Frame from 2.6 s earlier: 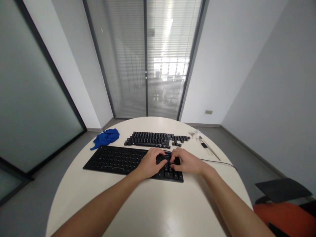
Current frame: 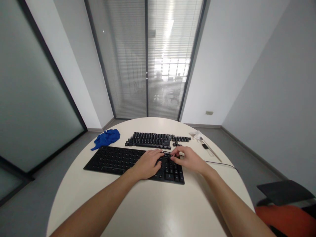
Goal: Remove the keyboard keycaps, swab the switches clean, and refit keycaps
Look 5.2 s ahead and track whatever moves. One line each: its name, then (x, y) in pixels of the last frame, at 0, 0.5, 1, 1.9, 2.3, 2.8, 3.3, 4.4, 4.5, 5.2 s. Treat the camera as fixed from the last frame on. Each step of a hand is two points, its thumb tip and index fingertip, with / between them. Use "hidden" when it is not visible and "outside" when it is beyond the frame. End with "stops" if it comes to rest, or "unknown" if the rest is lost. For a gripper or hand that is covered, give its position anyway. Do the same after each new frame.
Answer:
black keycap: (171, 156) (166, 164) (166, 164) (167, 164) (167, 165) (167, 165) hidden hidden hidden hidden
black keycap: hidden hidden hidden hidden hidden hidden hidden (190, 144) (190, 144) (174, 160)
right hand: (172, 157)/(172, 157) (169, 167)/(169, 164) (169, 166)/(168, 164) (168, 165)/(168, 165) (168, 165)/(168, 166) (170, 165)/(169, 167) (185, 144)/(183, 141) (190, 145)/(189, 142) (191, 145)/(189, 143) (175, 161)/(174, 161)

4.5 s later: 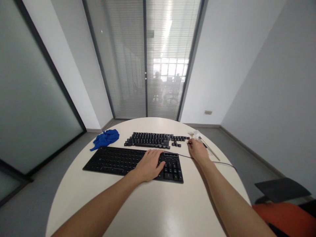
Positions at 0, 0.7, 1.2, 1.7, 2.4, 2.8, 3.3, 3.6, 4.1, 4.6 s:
black keycap: (189, 144) (173, 159) (173, 160) (174, 162) (174, 161) (174, 161) (174, 161) (175, 162) (174, 163) hidden
left hand: (164, 162)/(165, 152) (165, 163)/(165, 153) (166, 163)/(166, 153) (166, 164)/(166, 153) (166, 165)/(169, 155) (167, 166)/(169, 156) (168, 168)/(174, 162) (169, 169)/(175, 164) (170, 170)/(174, 165) (169, 169)/(174, 161)
right hand: (190, 144)/(188, 143) (174, 160)/(173, 160) (173, 161)/(175, 165) (175, 164)/(173, 163) (176, 163)/(176, 163) (175, 163)/(175, 163) (175, 159)/(174, 162) (175, 160)/(175, 163) (177, 162)/(177, 163) (187, 145)/(186, 137)

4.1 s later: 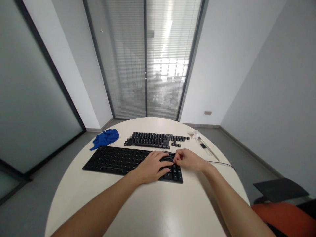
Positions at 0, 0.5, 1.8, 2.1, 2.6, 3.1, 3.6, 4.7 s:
black keycap: hidden hidden (177, 145) (169, 157) (168, 158) (168, 158) (169, 160) (170, 160)
left hand: (169, 170)/(174, 165) (169, 169)/(173, 161) (164, 162)/(168, 155) (162, 161)/(167, 154) (162, 161)/(168, 156) (162, 161)/(168, 156) (162, 161)/(168, 156) (164, 165)/(170, 164)
right hand: (176, 162)/(176, 163) (186, 146)/(186, 137) (179, 146)/(178, 145) (171, 159)/(169, 158) (169, 159)/(167, 159) (169, 158)/(169, 159) (169, 160)/(171, 162) (169, 159)/(171, 161)

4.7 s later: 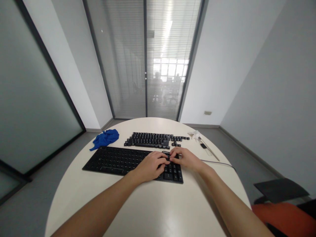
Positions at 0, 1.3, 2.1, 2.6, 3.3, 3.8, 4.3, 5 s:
black keycap: hidden hidden (181, 141) (185, 143) (164, 158) stops
left hand: (164, 165)/(170, 165) (165, 166)/(170, 159) (165, 166)/(168, 156) (164, 165)/(167, 155) (161, 162)/(164, 155) (162, 161)/(164, 156) (161, 159)/(164, 156) (160, 157)/(164, 156)
right hand: (170, 159)/(172, 161) (183, 145)/(182, 139) (183, 146)/(183, 138) (186, 143)/(184, 143) (166, 159)/(164, 159) stops

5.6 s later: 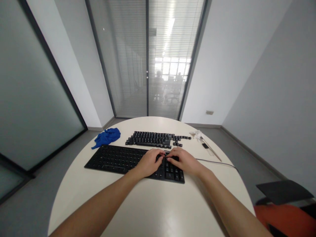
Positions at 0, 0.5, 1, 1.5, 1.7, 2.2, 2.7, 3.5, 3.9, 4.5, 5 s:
left hand: (162, 157)/(166, 155) (162, 157)/(166, 155) (162, 157)/(166, 154) (165, 158)/(165, 153) (165, 158)/(165, 153) (166, 158)/(165, 152) (166, 159)/(165, 152) stops
right hand: (167, 159)/(166, 159) (167, 160)/(166, 161) (168, 162)/(166, 160) (169, 158)/(168, 160) (169, 159)/(169, 160) (169, 159)/(169, 160) (170, 159)/(168, 161) (191, 145)/(190, 140) (190, 145)/(192, 136) (191, 142)/(191, 138) (192, 142)/(191, 141)

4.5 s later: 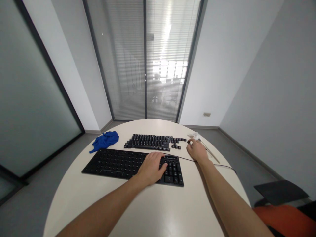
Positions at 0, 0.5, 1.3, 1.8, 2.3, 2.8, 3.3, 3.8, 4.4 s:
black keycap: (189, 142) (188, 141) (184, 145) (178, 156) (177, 158) (178, 158) (180, 160) (180, 160) hidden
left hand: (165, 163)/(166, 157) (166, 164)/(167, 157) (170, 172)/(173, 161) (171, 171)/(172, 162) (171, 171)/(172, 162) (174, 177)/(178, 161) (177, 181)/(179, 162) stops
right hand: (189, 145)/(189, 141) (190, 144)/(189, 143) (184, 146)/(184, 144) (178, 158)/(179, 162) (177, 158)/(177, 162) (178, 159)/(179, 162) (180, 162)/(181, 162) (182, 163)/(181, 162) (188, 144)/(187, 141)

